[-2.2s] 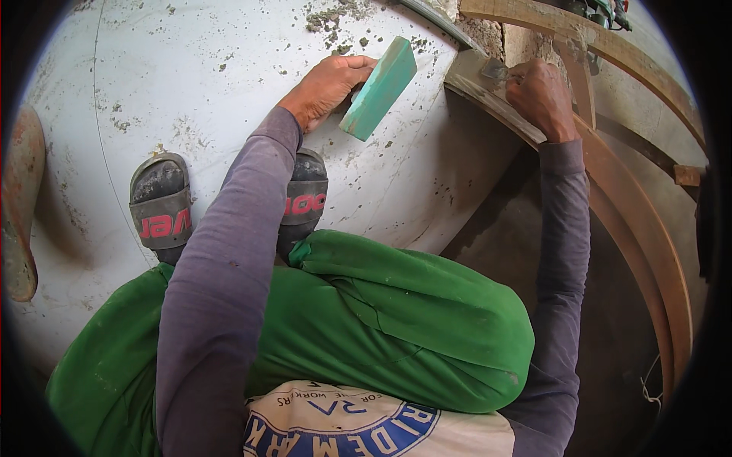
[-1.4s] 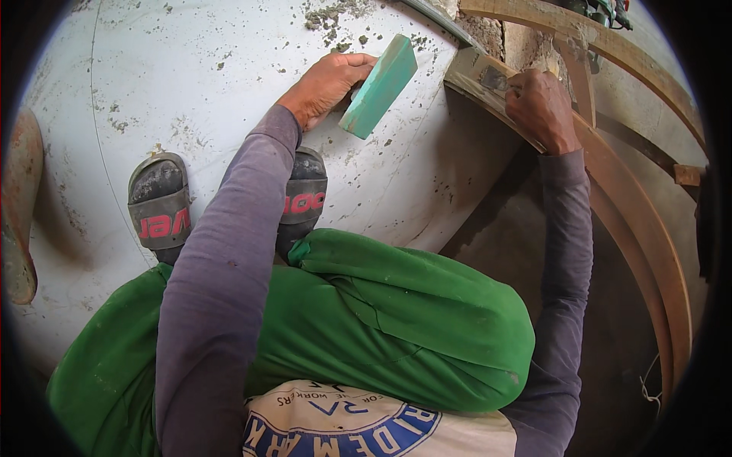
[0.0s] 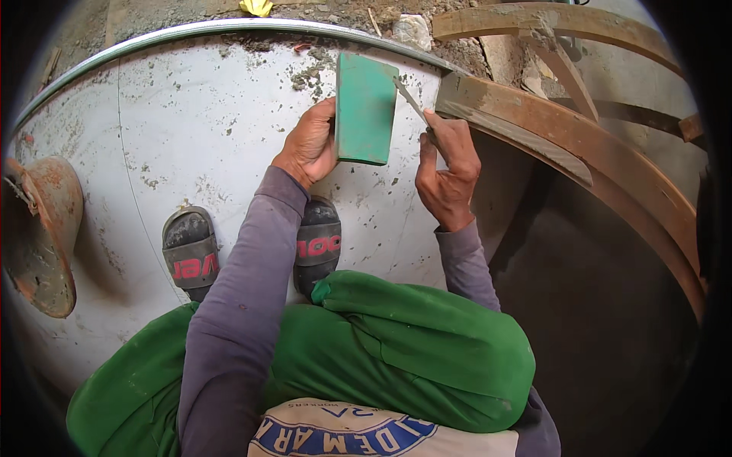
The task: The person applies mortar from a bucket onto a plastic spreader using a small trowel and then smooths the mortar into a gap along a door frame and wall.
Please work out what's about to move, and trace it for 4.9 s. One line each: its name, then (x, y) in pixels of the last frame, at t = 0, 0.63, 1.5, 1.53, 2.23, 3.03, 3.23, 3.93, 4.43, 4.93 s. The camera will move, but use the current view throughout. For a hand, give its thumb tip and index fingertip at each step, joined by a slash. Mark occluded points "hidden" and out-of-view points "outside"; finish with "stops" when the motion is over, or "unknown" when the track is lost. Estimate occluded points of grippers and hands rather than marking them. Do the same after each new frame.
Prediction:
green plastic spreader: (366, 109) (358, 93) (350, 140) (351, 142) (359, 138) stops
small metal trowel: (416, 109) (429, 144) (436, 125) (439, 125) (476, 88) (470, 83) (464, 84) (476, 94) (471, 85) (464, 82)
left hand: (343, 96)/(366, 96) (341, 84)/(355, 69) (347, 126)/(357, 117) (347, 126)/(356, 116) (351, 122)/(362, 116) stops
right hand: (431, 139)/(431, 112) (431, 181)/(438, 151) (431, 127)/(438, 116) (434, 125)/(440, 115) (495, 92)/(501, 98) (487, 87)/(497, 87) (480, 84)/(491, 85) (493, 94)/(501, 97) (488, 84)/(497, 79) (482, 76)/(493, 76)

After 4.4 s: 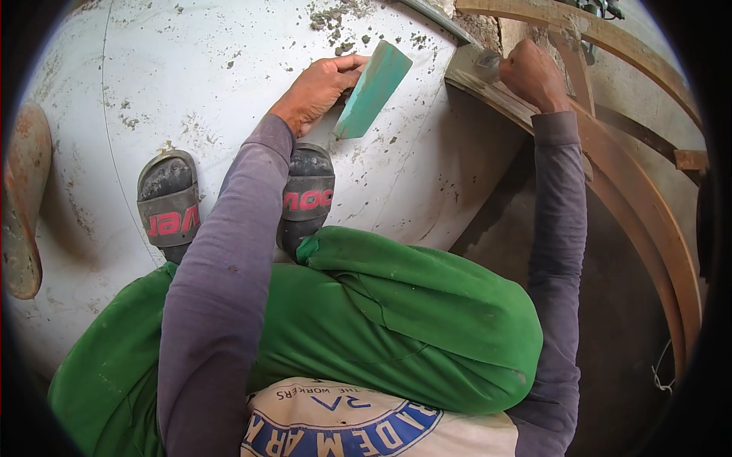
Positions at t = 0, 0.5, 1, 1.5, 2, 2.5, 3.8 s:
green plastic spreader: (374, 89) (374, 89) (374, 89) (373, 89) (375, 89) (380, 89) (351, 61)
small metal trowel: (491, 62) (485, 57) (491, 59) (497, 67) (483, 59) (504, 70) (418, 17)
left hand: (371, 76)/(376, 69) (369, 77)/(375, 69) (370, 76)/(377, 68) (371, 71)/(380, 68) (372, 74)/(378, 67) (374, 71)/(383, 67) (342, 46)/(359, 42)
right hand: (509, 65)/(517, 62) (505, 56)/(515, 58) (513, 57)/(521, 58) (515, 66)/(526, 58) (500, 56)/(512, 52) (524, 68)/(536, 76) (437, 38)/(432, 35)

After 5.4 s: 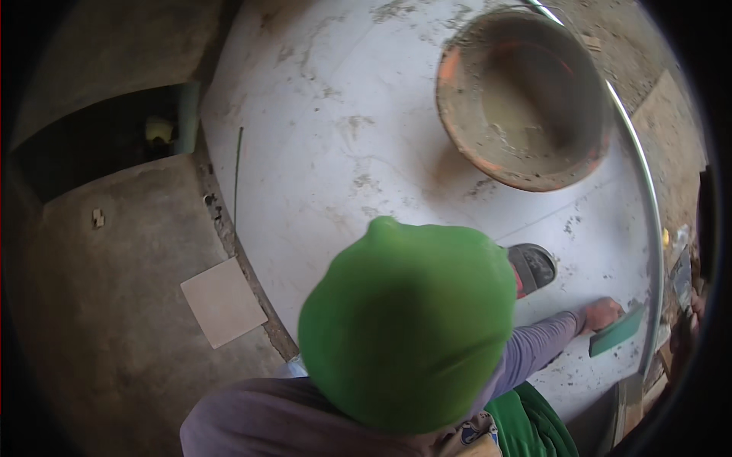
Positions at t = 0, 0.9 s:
left hand: (626, 307)/(630, 306) (619, 317)/(620, 318)
right hand: (689, 308)/(689, 289) (635, 406)/(636, 401)

